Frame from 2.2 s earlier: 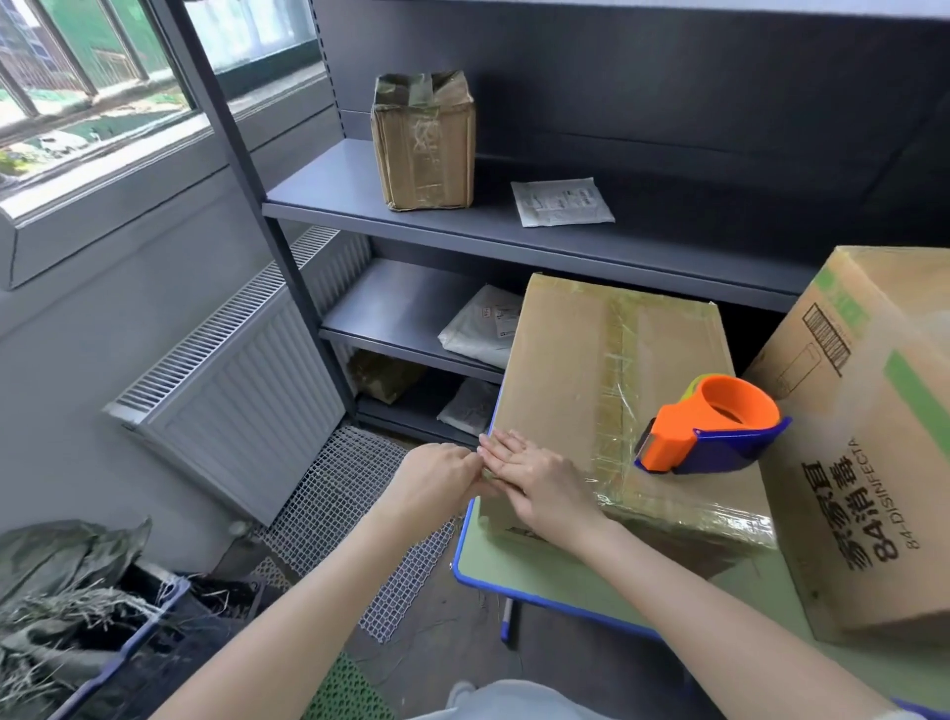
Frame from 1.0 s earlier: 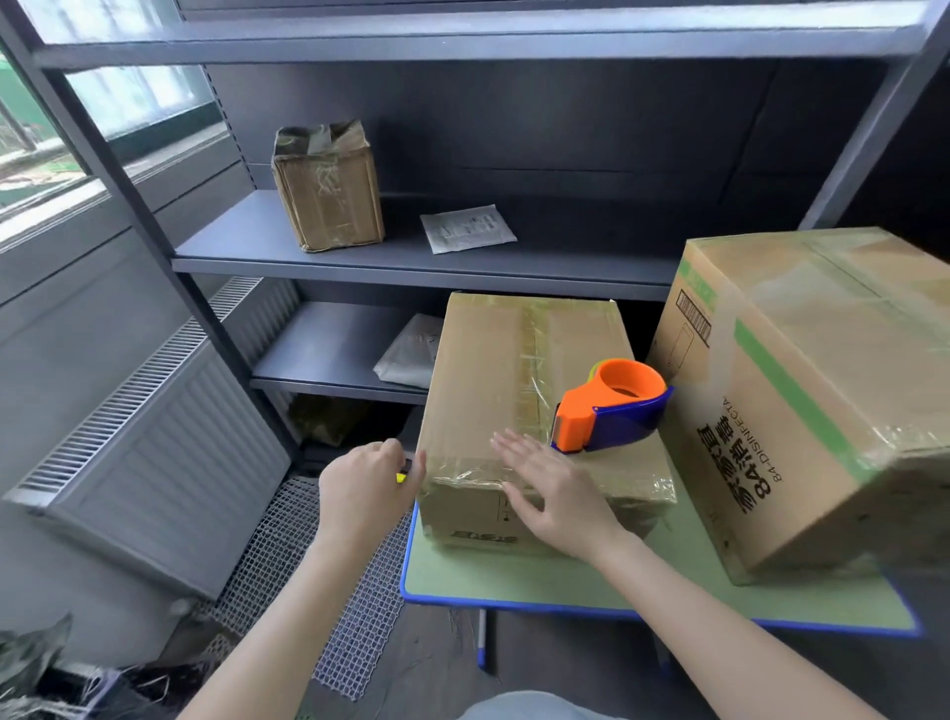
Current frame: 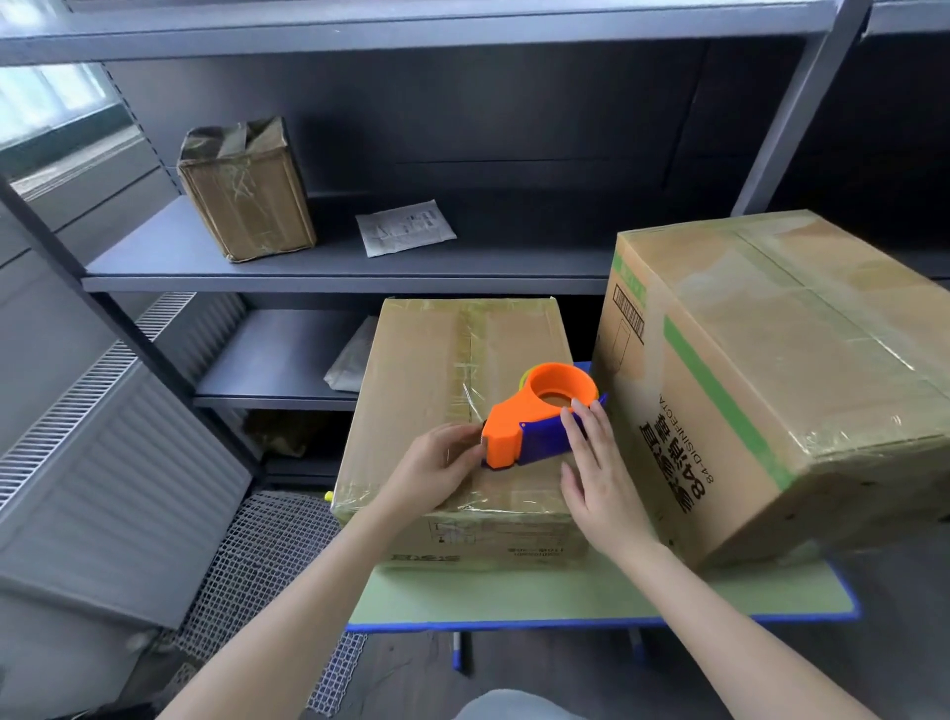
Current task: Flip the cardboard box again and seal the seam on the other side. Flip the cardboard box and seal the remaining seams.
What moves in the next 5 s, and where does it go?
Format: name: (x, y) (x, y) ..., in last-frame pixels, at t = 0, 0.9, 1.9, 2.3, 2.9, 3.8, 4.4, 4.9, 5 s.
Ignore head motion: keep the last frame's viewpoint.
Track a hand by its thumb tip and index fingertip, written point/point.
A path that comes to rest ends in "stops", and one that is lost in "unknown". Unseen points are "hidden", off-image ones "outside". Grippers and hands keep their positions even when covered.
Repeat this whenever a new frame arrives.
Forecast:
orange and blue tape dispenser: (540, 416) (530, 415) (537, 408) (551, 403) (761, 259) (872, 341) (794, 326) stops
left hand: (483, 443)/(493, 428) (441, 439)/(440, 423) (471, 516)/(448, 442) (475, 468)/(473, 413) (634, 336)/(647, 264) (752, 372)/(774, 312) (388, 461)/(358, 414) (392, 512)/(353, 438) (384, 533)/(342, 443)
right hand: (562, 463)/(565, 405) (543, 449)/(554, 410) (544, 446)/(556, 412) (544, 440)/(567, 427) (755, 307)/(788, 291) (852, 362)/(918, 312) (402, 468)/(409, 411) (383, 495)/(393, 433) (377, 515)/(391, 440)

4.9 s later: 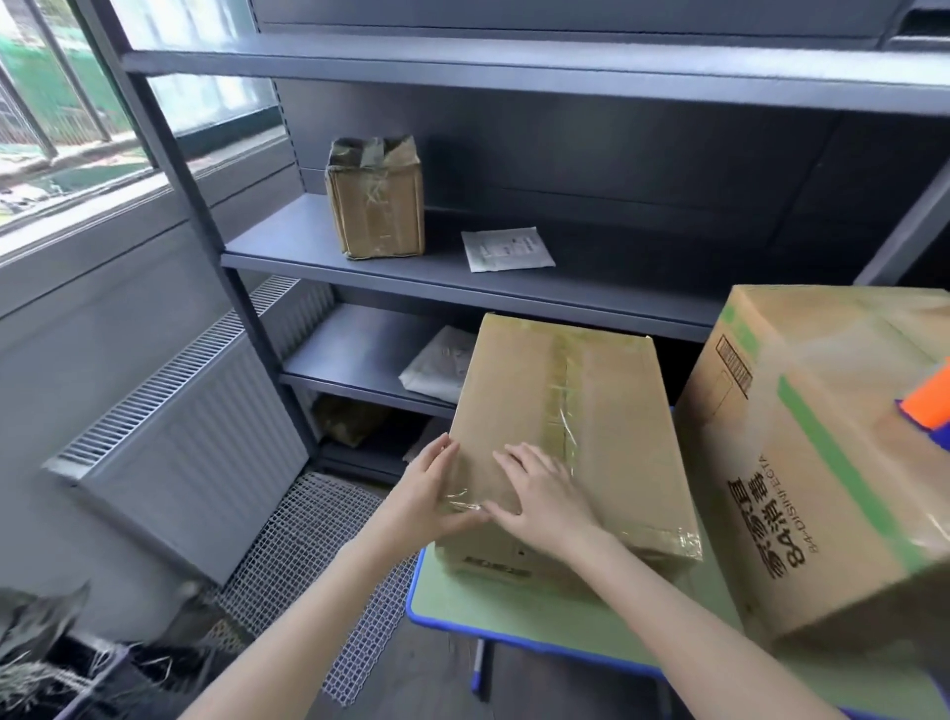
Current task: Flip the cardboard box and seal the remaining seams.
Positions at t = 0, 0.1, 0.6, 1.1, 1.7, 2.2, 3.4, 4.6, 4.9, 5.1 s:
medium cardboard box with red stripe: (567, 448) (566, 451) (578, 446) (600, 449) (660, 464) (656, 475) (544, 449) (581, 469) (588, 473) (592, 470)
left hand: (487, 514)/(455, 437) (474, 532)/(443, 440) (493, 495)/(483, 424) (623, 472)/(617, 408) (633, 524)/(622, 414) (613, 542)/(588, 413) (633, 495)/(655, 401) (639, 536)/(632, 484) (557, 481)/(552, 442) (550, 476)/(552, 442)
right hand: (480, 495)/(492, 440) (472, 514)/(490, 446) (502, 502)/(512, 433) (634, 515)/(679, 450) (674, 521)/(693, 440) (669, 516)/(700, 433) (682, 508)/(669, 494) (680, 506)/(695, 477) (579, 514)/(608, 463) (506, 542)/(556, 464)

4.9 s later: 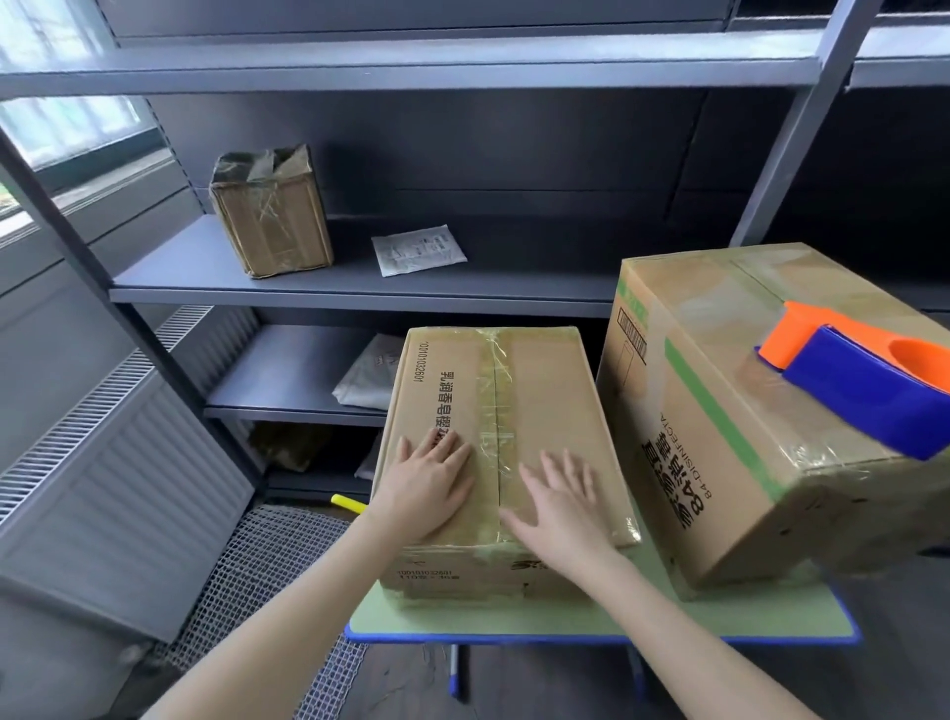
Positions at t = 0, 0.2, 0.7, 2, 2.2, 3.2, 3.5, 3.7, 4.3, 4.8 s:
medium cardboard box with red stripe: (502, 460) (503, 457) (527, 472) (505, 467) (497, 467) (484, 431) (491, 438) stops
left hand: (472, 473)/(467, 435) (464, 470)/(467, 435) (497, 501)/(499, 457) (414, 396)/(391, 359) (415, 387)/(390, 349) (398, 418)/(351, 379) (410, 417)/(370, 380) (409, 417)/(371, 383) (502, 424)/(495, 394) (637, 388)/(636, 377)
right hand: (493, 502)/(520, 447) (420, 543)/(469, 456) (506, 579)/(503, 482) (441, 585)/(419, 497) (449, 592)/(416, 509) (526, 506)/(480, 432) (538, 502)/(490, 427) (537, 501)/(490, 429) (575, 400)/(562, 363) (789, 373)/(886, 375)

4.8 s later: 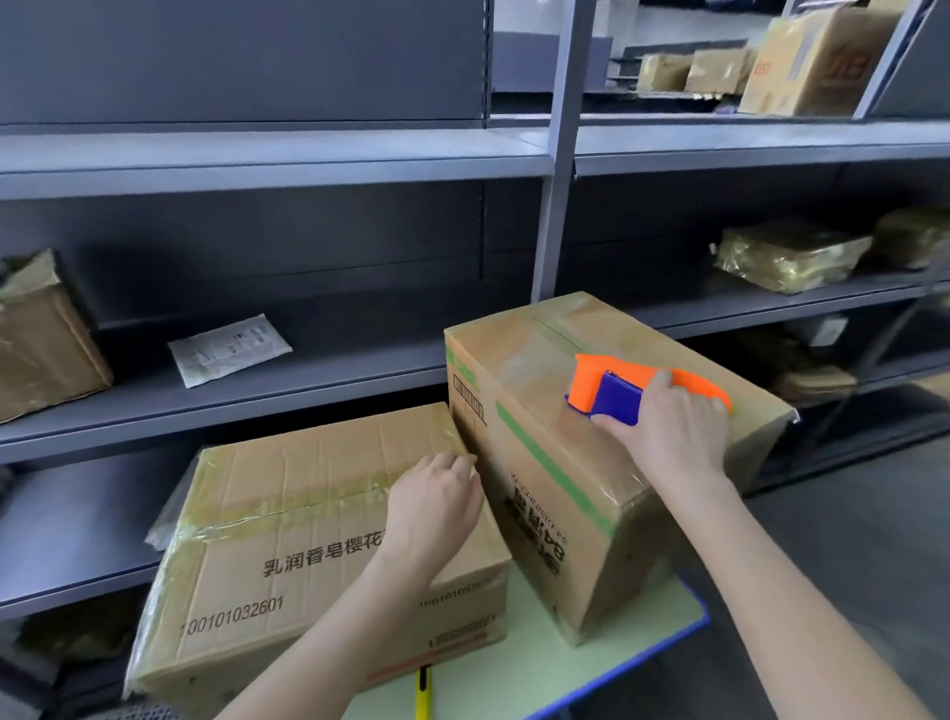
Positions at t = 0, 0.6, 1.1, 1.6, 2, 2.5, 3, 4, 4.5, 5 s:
orange and blue tape dispenser: (643, 396) (510, 406) (390, 494) (299, 564) (236, 535) (171, 505) (225, 481) (262, 486) stops
left hand: (475, 463)/(474, 448) (392, 370)/(433, 366) (322, 465)/(337, 447) (238, 571)/(254, 564) (183, 537)/(189, 544) (128, 503)/(117, 522) (71, 494)/(61, 516) (129, 539)/(129, 552) (193, 566)/(187, 569) (209, 507)/(200, 537)
right hand: (592, 416)/(654, 402) (486, 419)/(530, 400) (391, 510)/(412, 477) (321, 656)/(288, 486) (253, 576)/(264, 496) (194, 536)/(216, 475) (275, 489)/(247, 451) (274, 496)/(271, 450) (277, 485)/(244, 440) (276, 472)/(220, 440)

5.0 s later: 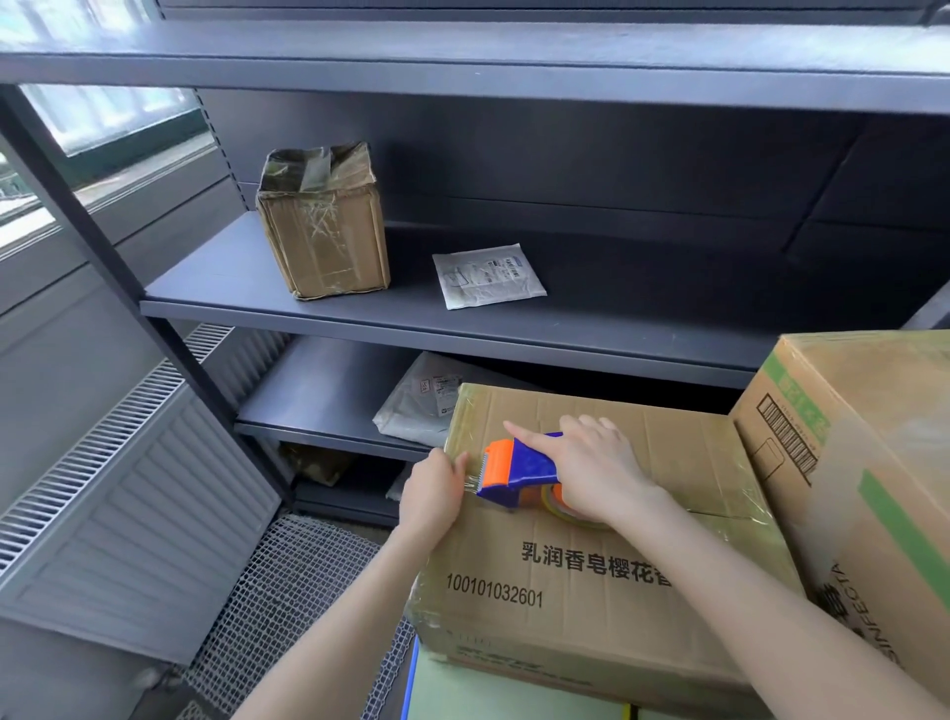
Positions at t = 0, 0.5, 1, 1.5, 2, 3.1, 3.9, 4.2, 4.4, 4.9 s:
medium cardboard box with red stripe: (601, 542) (553, 534) (546, 538) (544, 540) (544, 539) (531, 542) (500, 547) (499, 542) stops
orange and blue tape dispenser: (540, 475) (495, 467) (507, 471) (618, 478) (606, 486) (664, 496) (628, 490) (640, 502) (706, 498) (717, 509)
left hand: (462, 450)/(446, 472) (417, 443)/(396, 469) (407, 451)/(395, 478) (411, 451)/(385, 479) (506, 482)/(483, 439) (486, 493)/(474, 443) (446, 498)/(447, 450) (449, 489)/(451, 443) (448, 486)/(450, 440) (600, 498)/(590, 452)
right hand: (544, 451)/(501, 398) (495, 450)/(459, 400) (507, 438)/(461, 406) (624, 440)/(558, 416) (597, 441)/(551, 417) (666, 456)/(603, 425) (639, 445)/(573, 421) (647, 468)/(581, 439) (716, 457)/(642, 428) (730, 473)/(660, 433)

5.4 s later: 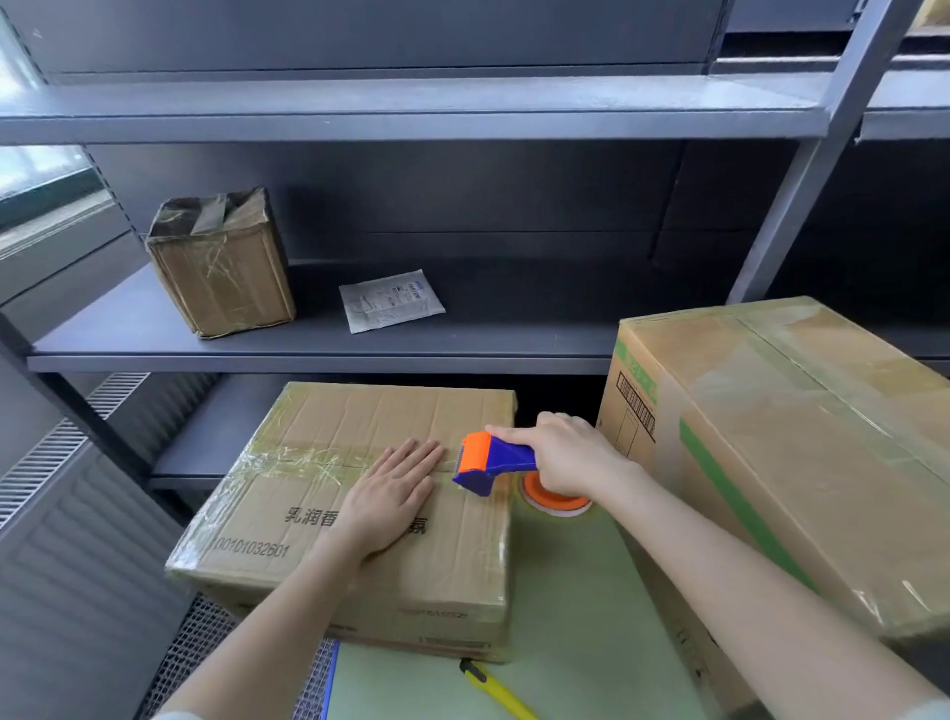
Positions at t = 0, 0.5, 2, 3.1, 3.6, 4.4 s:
medium cardboard box with red stripe: (364, 512) (357, 510) (354, 502) (354, 502) (364, 509) (393, 521)
orange and blue tape dispenser: (524, 468) (570, 474) (561, 503) (508, 421) (440, 431) (447, 433)
left hand: (429, 473)/(440, 437) (419, 472)/(430, 434) (507, 477)/(482, 426) (432, 455)/(416, 421) (265, 458)/(239, 434) (272, 527)/(219, 513)
right hand: (531, 442)/(482, 407) (589, 444)/(524, 420) (561, 473)/(516, 460) (495, 437)/(519, 372) (431, 496)/(420, 423) (417, 525)/(392, 459)

